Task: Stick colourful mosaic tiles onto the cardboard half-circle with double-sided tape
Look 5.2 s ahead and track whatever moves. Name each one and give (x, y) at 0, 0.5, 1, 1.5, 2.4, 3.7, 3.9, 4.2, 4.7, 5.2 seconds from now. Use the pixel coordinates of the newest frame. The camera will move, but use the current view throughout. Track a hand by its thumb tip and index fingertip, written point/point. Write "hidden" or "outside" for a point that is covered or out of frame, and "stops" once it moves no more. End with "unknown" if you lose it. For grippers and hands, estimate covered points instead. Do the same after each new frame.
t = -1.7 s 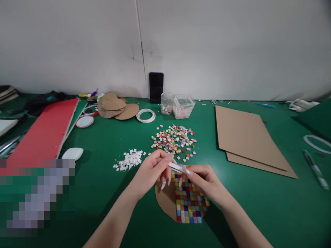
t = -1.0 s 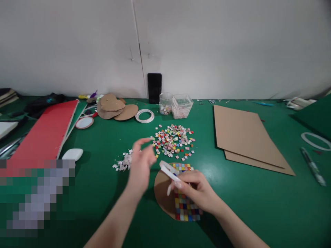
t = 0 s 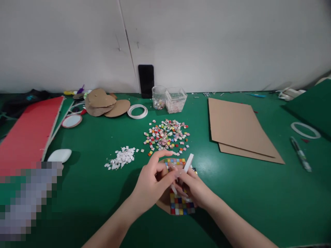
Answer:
white double-sided tape roll: (187, 167) (194, 164) (194, 164) (196, 163) (195, 164) (196, 164) (195, 165) (193, 165) stops
left hand: (176, 170)/(172, 156) (176, 179)/(173, 189) (171, 177)/(171, 183) (169, 176)/(169, 183) (170, 175)/(172, 179) (170, 175)/(171, 179) (170, 175)/(170, 181) (170, 177)/(170, 185) (174, 179)/(169, 187) (178, 186)/(172, 187)
right hand: (172, 168)/(175, 183) (177, 159)/(180, 175) (172, 160)/(176, 176) (176, 160)/(178, 176) (172, 161)/(173, 175) (172, 162)/(169, 175) (172, 163)/(169, 176) (173, 162)/(172, 176) (178, 164)/(178, 178) (178, 163)/(177, 174)

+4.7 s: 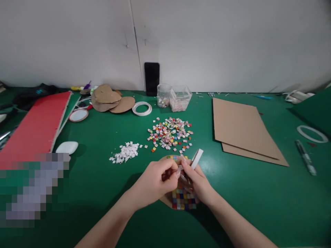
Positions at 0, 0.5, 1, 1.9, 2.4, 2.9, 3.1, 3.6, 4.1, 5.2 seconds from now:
white double-sided tape roll: (195, 162) (195, 160) (196, 160) (194, 159) (193, 161) (193, 161) (196, 162) (199, 161) (200, 158) (206, 161)
small yellowish mosaic tile: hidden hidden hidden hidden hidden (162, 153) (148, 147) (139, 140) (148, 137) (172, 157)
left hand: (177, 173)/(172, 181) (181, 180)/(175, 181) (175, 173)/(173, 179) (173, 174)/(174, 177) (172, 172)/(173, 178) (158, 156)/(159, 159) (147, 148)/(147, 151) (139, 141)/(135, 148) (149, 140)/(146, 152) (170, 154)/(169, 165)
right hand: (181, 159)/(181, 174) (182, 158)/(180, 170) (180, 159)/(180, 173) (178, 156)/(177, 170) (175, 158)/(173, 170) (181, 155)/(185, 173) (182, 155)/(190, 172) (187, 154)/(191, 171) (189, 149)/(185, 164) (174, 166)/(173, 154)

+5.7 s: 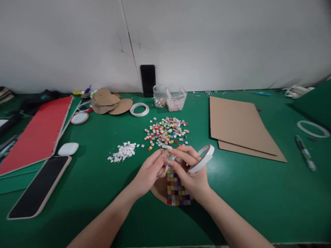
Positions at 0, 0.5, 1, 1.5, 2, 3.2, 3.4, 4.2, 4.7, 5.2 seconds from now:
white double-sided tape roll: (201, 159) (199, 158) (200, 160) (200, 147) (193, 150) (203, 148) (205, 142) (189, 139) (214, 136) (207, 136)
small yellowish mosaic tile: (166, 155) (165, 156) (166, 156) (163, 158) (165, 168) (167, 171) stops
left hand: (167, 153)/(166, 163) (167, 153)/(165, 163) (169, 153)/(167, 163) (163, 157)/(157, 168) (164, 168)/(162, 174) (159, 143)/(154, 151) (161, 142)/(160, 146) (157, 143)/(159, 139) stops
right hand: (172, 161)/(169, 151) (170, 159)/(166, 156) (172, 159)/(168, 158) (185, 143)/(176, 138) (181, 145)/(172, 150) (194, 138)/(185, 145) (191, 136)/(187, 135) (179, 145)/(179, 134) (198, 134)/(211, 123) (188, 143)/(199, 123)

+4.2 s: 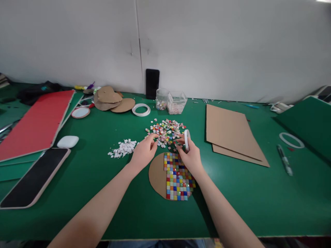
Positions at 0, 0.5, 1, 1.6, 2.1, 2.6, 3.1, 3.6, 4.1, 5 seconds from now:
white double-sided tape roll: (187, 141) (210, 139) (204, 139) (201, 139) (207, 143) (195, 144) (204, 151) (198, 150) (202, 148) (212, 150)
small square mosaic tile: hidden hidden (185, 144) (186, 141) (185, 141) (176, 148) (171, 145) (179, 161) (179, 158) hidden
left hand: (157, 142)/(160, 138) (156, 140)/(158, 137) (156, 141)/(158, 137) (156, 141)/(158, 137) (164, 142)/(168, 146) (174, 147)/(173, 158) (170, 147)/(165, 154) (177, 160)/(169, 163) (173, 157)/(165, 161) (149, 140)/(149, 136)
right hand: (178, 145)/(178, 135) (196, 136)/(208, 127) (186, 144)/(197, 126) (187, 141)/(194, 127) (187, 142)/(196, 129) (177, 149)/(185, 131) (205, 137)/(199, 155) (178, 148)/(185, 163) (180, 142)/(182, 154) (193, 138)/(190, 137)

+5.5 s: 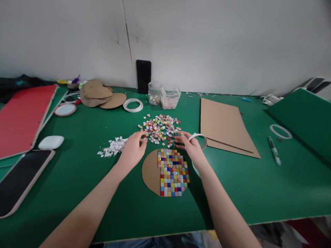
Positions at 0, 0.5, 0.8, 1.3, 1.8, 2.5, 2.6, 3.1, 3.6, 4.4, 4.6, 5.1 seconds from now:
white double-sided tape roll: (197, 143) (199, 142) (200, 143) (200, 143) (202, 143) (192, 140) (186, 142) (183, 142) (180, 146) (183, 145) (183, 146) (189, 149)
small square mosaic tile: hidden hidden hidden hidden hidden (157, 132) (164, 138) (166, 140) (176, 160) hidden hidden hidden
left hand: (146, 139)/(147, 133) (149, 138)/(152, 133) (165, 135)/(165, 132) (164, 136)/(164, 135) (164, 134)/(163, 136) (158, 135)/(160, 134) (164, 138)/(165, 140) (167, 143)/(167, 138) (176, 159)/(175, 141) (172, 146)/(171, 137) (169, 146)/(171, 139) (170, 149)/(171, 138)
right hand: (181, 134)/(177, 133) (184, 132)/(179, 131) (185, 129)/(179, 132) (187, 128)/(179, 132) (188, 128)/(180, 132) (175, 137)/(174, 146) (168, 143)/(174, 150) (167, 142)/(170, 152) (169, 146)/(172, 159) (171, 141)/(172, 152) (171, 141)/(172, 152) (173, 143)/(169, 154)

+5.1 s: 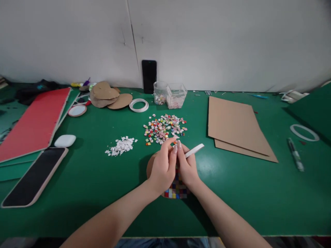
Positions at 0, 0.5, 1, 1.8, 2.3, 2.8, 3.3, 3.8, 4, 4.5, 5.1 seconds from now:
right hand: (178, 144)/(173, 155) (177, 149)/(174, 160) (179, 146)/(174, 156) (179, 146)/(174, 156) (176, 150)/(171, 159) (177, 151)/(173, 162) (175, 151)/(170, 160) (176, 151)/(173, 162) (177, 149)/(174, 159) (174, 152)/(174, 162) (175, 149)/(172, 160)

